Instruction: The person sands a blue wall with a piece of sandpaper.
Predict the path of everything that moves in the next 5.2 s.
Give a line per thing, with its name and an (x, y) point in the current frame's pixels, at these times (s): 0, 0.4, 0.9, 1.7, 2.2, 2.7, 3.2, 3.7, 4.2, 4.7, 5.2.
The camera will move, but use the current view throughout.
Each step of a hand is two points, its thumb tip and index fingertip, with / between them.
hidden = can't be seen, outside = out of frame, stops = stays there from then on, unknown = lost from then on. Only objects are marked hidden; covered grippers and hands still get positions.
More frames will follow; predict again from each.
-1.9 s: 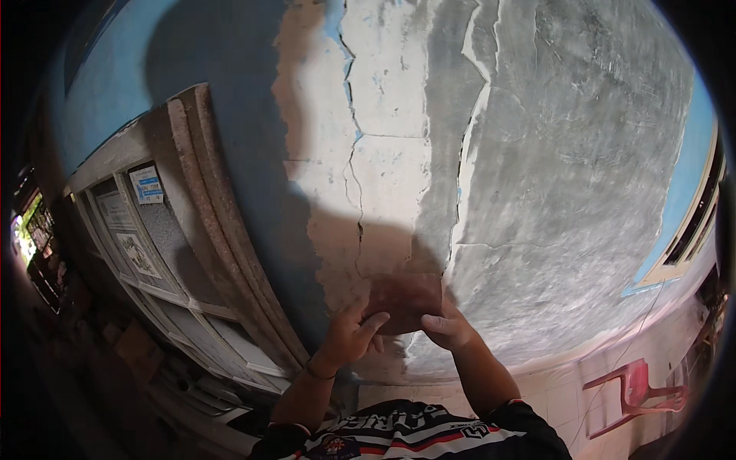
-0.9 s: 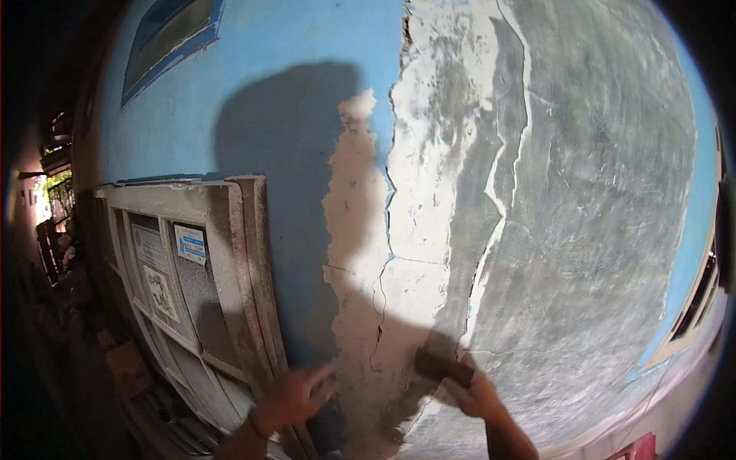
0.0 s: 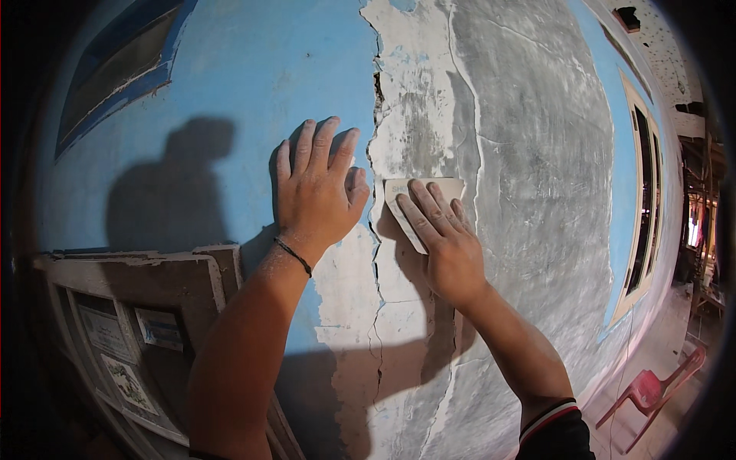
reddish-brown sandpaper sheet: (421, 205) (412, 160) (402, 113) (400, 148) (401, 111) (404, 110) (410, 112) (392, 144) (399, 163) (403, 145) (407, 138)
right hand: (414, 239)/(405, 197) (398, 200)/(396, 151) (387, 153)/(388, 112) (390, 175)/(385, 141) (386, 151)/(390, 110) (389, 148)/(393, 111) (387, 150)/(397, 109) (391, 160)/(382, 129) (381, 190)/(387, 149) (383, 174)/(392, 133) (384, 168)/(393, 130)

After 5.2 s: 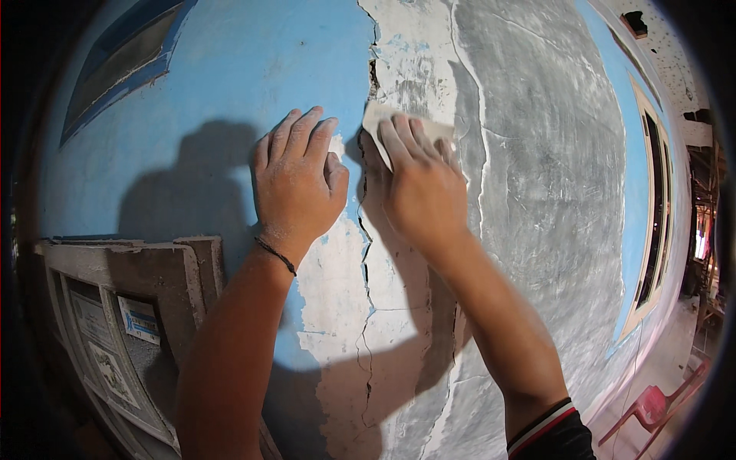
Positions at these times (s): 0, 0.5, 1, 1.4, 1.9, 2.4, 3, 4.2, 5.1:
reddish-brown sandpaper sheet: (406, 129) (490, 282) (449, 436) outside outside outside outside outside (420, 211)
left hand: (321, 156)/(331, 119) (307, 158)/(320, 130) (422, 459)/(421, 434) outside outside outside outside outside (314, 183)/(312, 166)
right hand: (380, 160)/(391, 120) (494, 290)/(483, 282) (476, 434)/(463, 426) outside/(441, 455) outside outside outside outside/(425, 447) (420, 227)/(431, 184)

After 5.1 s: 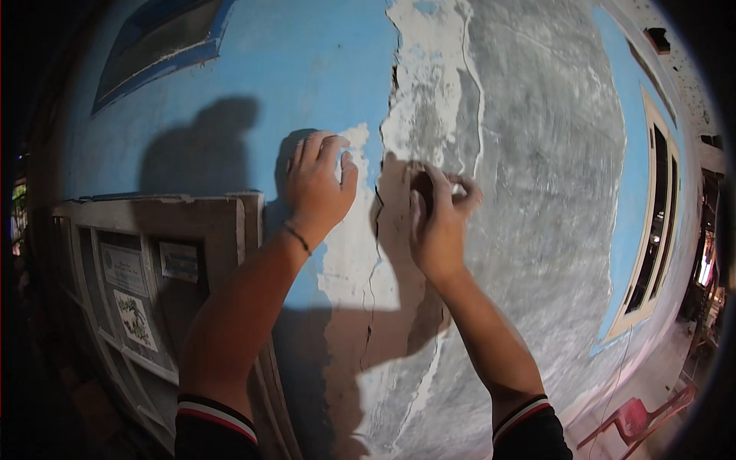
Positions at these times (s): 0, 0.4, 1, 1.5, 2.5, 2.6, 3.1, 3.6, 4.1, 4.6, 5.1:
reddish-brown sandpaper sheet: (423, 189) (414, 133) (407, 147) (395, 150) (399, 141) (402, 109) (398, 109) (396, 128) (393, 155) (393, 155) (394, 146)
left hand: (345, 161)/(345, 148) (341, 153)/(342, 132) (336, 153)/(340, 134) (334, 151)/(338, 132) (336, 149)/(342, 131) (338, 148)/(343, 132) (334, 148)/(339, 133) stops
right hand: (422, 201)/(433, 169) (407, 148)/(411, 133) (369, 164)/(412, 122) (362, 163)/(402, 127) (371, 144)/(403, 115) (378, 116)/(408, 94) (370, 122)/(403, 94) (374, 127)/(405, 102) (369, 156)/(398, 125) (372, 153)/(398, 134) (369, 148)/(400, 117)

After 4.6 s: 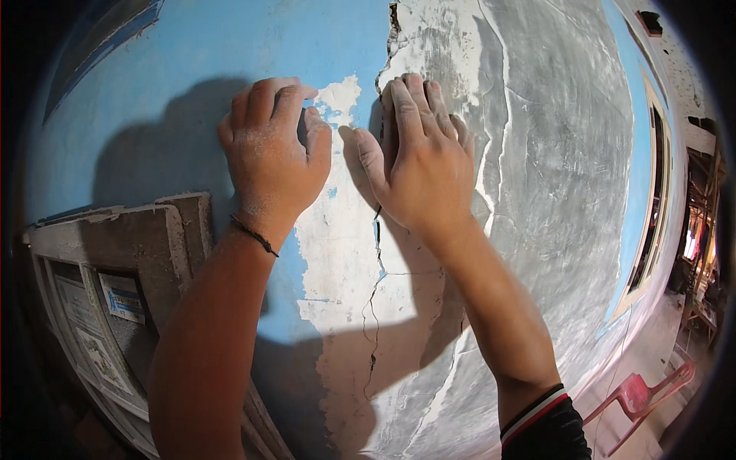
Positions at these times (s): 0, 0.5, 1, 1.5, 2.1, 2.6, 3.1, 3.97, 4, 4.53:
reddish-brown sandpaper sheet: (396, 120) (394, 106) (399, 84) (409, 67) (418, 57) (426, 66) (421, 74) (417, 81) (417, 90) (424, 81)
left hand: (306, 116)/(310, 95) (300, 112)/(310, 91) (302, 114)/(312, 92) (307, 113)/(315, 93) (322, 123)/(319, 96) stops
right hand: (364, 117)/(401, 89) (358, 111)/(402, 67) (360, 91)/(405, 51) (379, 76)/(416, 38) (389, 64)/(423, 32) (393, 70)/(434, 40) (393, 82)/(431, 45) (383, 89)/(421, 58) (383, 88)/(422, 57) (388, 74)/(430, 46)

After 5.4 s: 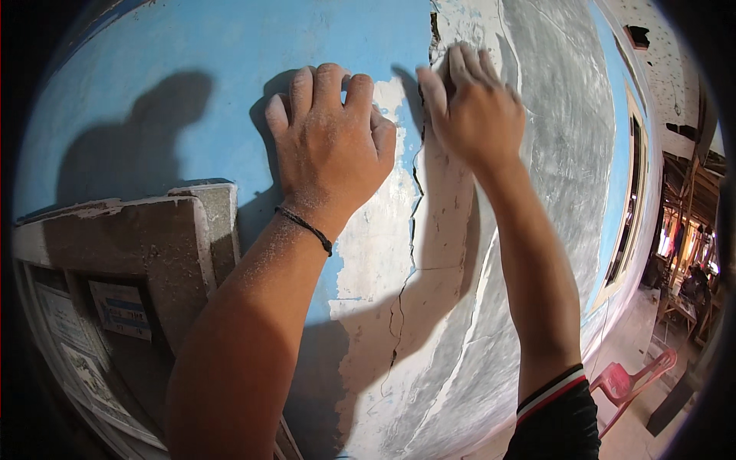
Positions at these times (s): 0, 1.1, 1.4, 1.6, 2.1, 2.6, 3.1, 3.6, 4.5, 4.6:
reddish-brown sandpaper sheet: (450, 74) (445, 75) (445, 64) (431, 107) (435, 121) (423, 126) (422, 119) (438, 74) (438, 83) (435, 84)
right hand: (414, 76)/(456, 55) (417, 78)/(457, 59) (406, 66)/(458, 42) (396, 100)/(450, 69) (398, 113)/(446, 89) (375, 137)/(437, 87) (392, 115)/(434, 79) (402, 75)/(447, 54) (404, 85)/(439, 58) (402, 84)/(437, 57)

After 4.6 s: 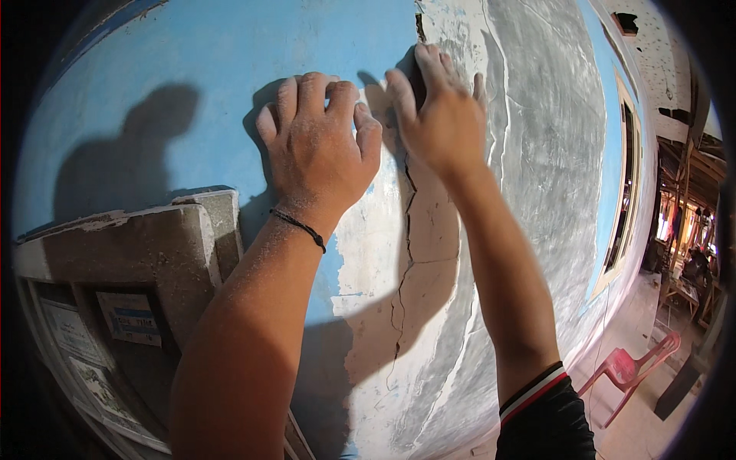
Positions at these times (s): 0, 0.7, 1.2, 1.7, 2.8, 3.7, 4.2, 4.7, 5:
reddish-brown sandpaper sheet: (421, 83) (418, 81) (424, 57) (420, 54) (416, 141) (429, 158) (441, 136) (434, 109) (430, 122)
right hand: (389, 84)/(422, 56) (380, 93)/(438, 50) (397, 67)/(441, 22) (378, 65)/(444, 26) (388, 144)/(422, 86) (410, 158)/(424, 115) (424, 133)/(437, 98) (424, 114)/(430, 83) (419, 120)/(429, 88)

